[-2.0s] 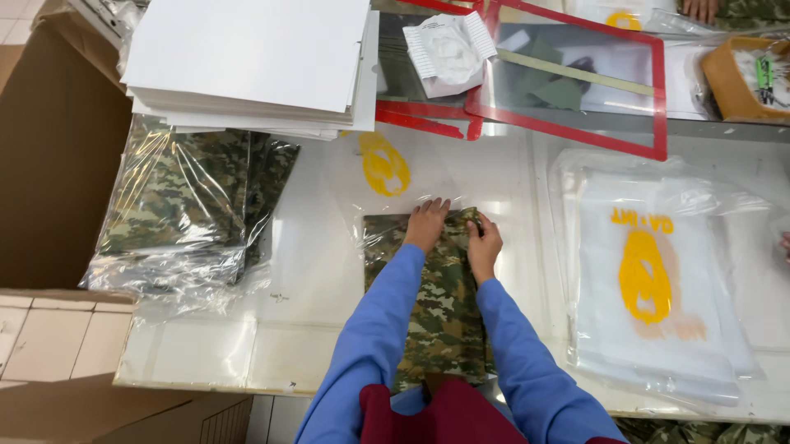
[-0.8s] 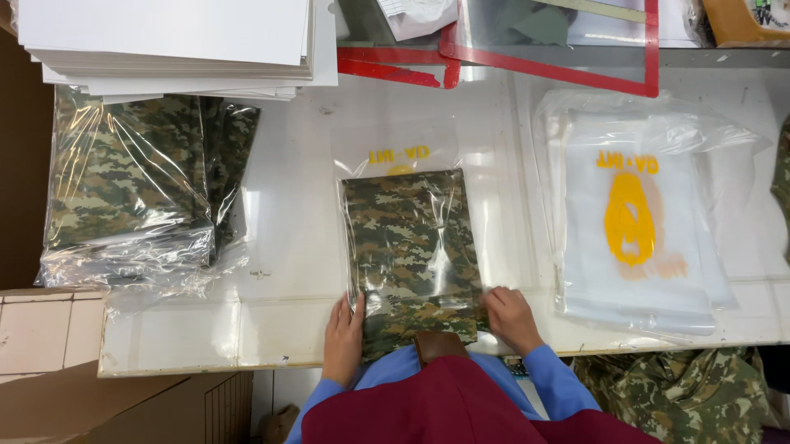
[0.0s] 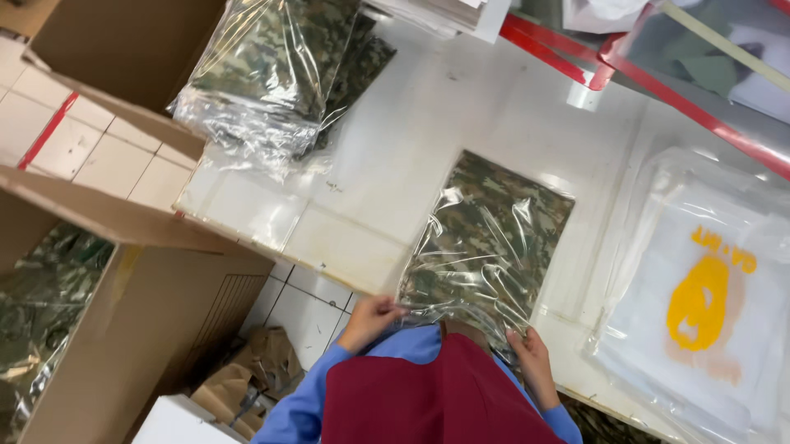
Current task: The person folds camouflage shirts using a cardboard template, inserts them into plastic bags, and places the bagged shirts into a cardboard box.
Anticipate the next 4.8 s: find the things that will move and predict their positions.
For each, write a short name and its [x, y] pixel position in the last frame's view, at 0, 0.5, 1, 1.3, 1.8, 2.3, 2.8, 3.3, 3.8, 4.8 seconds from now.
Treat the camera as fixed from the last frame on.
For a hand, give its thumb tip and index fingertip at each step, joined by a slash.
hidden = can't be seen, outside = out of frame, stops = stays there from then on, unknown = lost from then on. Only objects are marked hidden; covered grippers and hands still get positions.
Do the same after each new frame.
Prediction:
folded camouflage shirt: [484, 247] [425, 263] [314, 100] [260, 42] [272, 52] stops
clear plastic bag with yellow logo: [481, 253] [429, 271] [312, 112] [254, 55] [266, 64] stops
camouflage T-shirt: [605, 428] [605, 428] [605, 428] [605, 428] [605, 428] [605, 428] [605, 428] outside outside [444, 421]
left hand: [403, 314]/[404, 308] [399, 377]/[398, 368] [281, 329]/[274, 305] [254, 303]/[243, 285] [257, 292]/[248, 272] [327, 296]/[335, 269] [437, 399]/[457, 373] [473, 433]/[488, 403] outside [400, 332]/[427, 323]
right hand: [509, 332]/[524, 329] [519, 299]/[517, 260] [379, 170]/[382, 143] [295, 97]/[330, 84] [298, 153]/[338, 131] [415, 318]/[421, 305] outside outside outside outside

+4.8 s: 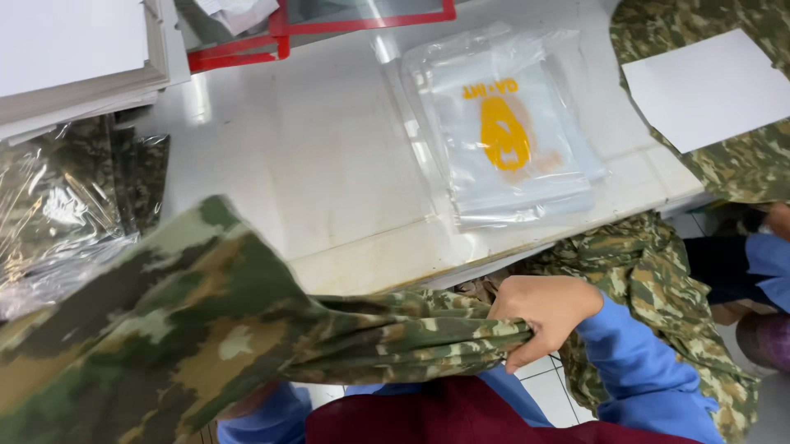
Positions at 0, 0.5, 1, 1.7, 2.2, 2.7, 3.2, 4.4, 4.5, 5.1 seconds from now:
camouflage T-shirt: [259, 327] [231, 193] [357, 154] [309, 206] [127, 48] [247, 133] [262, 162] outside stops
white cardboard template sheet: [68, 43] [68, 43] [68, 43] [68, 43] [68, 43] [68, 43] [68, 43] [68, 70] [68, 76] [119, 139]
left hand: [225, 304]/[221, 279] outside [171, 317]/[179, 301] [232, 307]/[228, 316] outside [177, 262]/[124, 265] [210, 301]/[188, 305] [303, 313]/[230, 297] [303, 313]/[230, 297] [233, 256]/[188, 246]
right hand: [510, 378]/[524, 338] [406, 139]/[399, 135] [480, 179]/[464, 155] [449, 225]/[471, 222] outside [489, 136]/[502, 120] [480, 202]/[493, 188] [151, 74]/[150, 63] [152, 65]/[158, 68] [244, 172]/[230, 176]

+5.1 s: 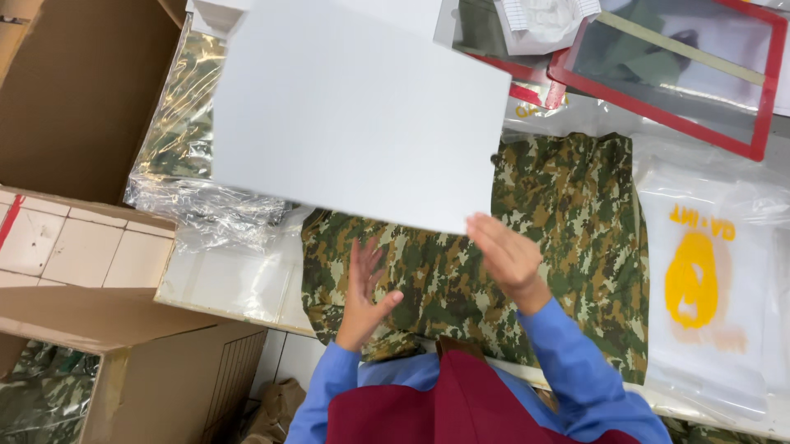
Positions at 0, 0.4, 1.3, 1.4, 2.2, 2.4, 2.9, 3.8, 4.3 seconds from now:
camouflage T-shirt: [475, 271] [475, 271] [458, 231] [458, 229] [475, 209] [490, 209] [602, 182] [594, 130] [610, 145]
white cardboard template sheet: [358, 117] [441, 258] [394, 218] [394, 219] [396, 217] [402, 203] stops
left hand: [402, 291]/[352, 245] [428, 271]/[419, 270] [364, 333]/[317, 344] [364, 335]/[328, 340] [354, 318]/[361, 322] [386, 218]/[373, 220] [371, 196]/[362, 185] [371, 212]/[368, 205] [379, 210]/[371, 213]
right hand: [479, 234]/[462, 228] [508, 288]/[517, 290] [441, 246]/[472, 235] [441, 246]/[474, 233] [440, 264]/[437, 238] [440, 263]/[435, 240] [587, 340]/[582, 318] [639, 280]/[652, 256] [462, 188]/[462, 183]

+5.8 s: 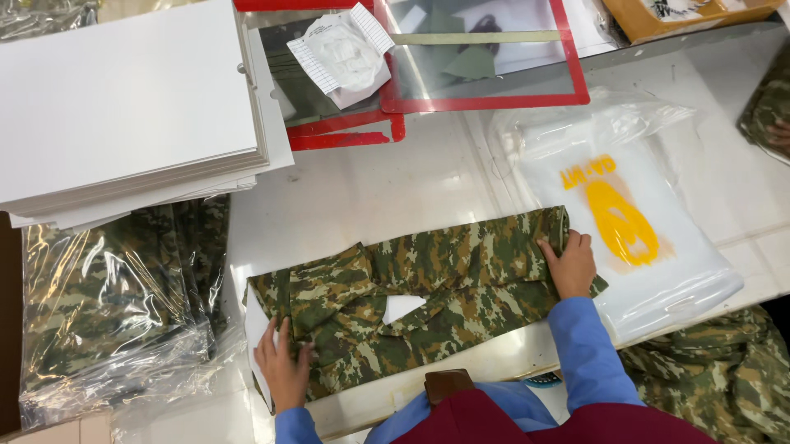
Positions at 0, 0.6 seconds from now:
camouflage T-shirt: [426, 290] [473, 272]
white cardboard template sheet: [397, 308] [385, 295]
left hand: [306, 344]/[288, 324] [350, 316]/[331, 295]
right hand: [544, 241]/[571, 236] [488, 221]/[501, 201]

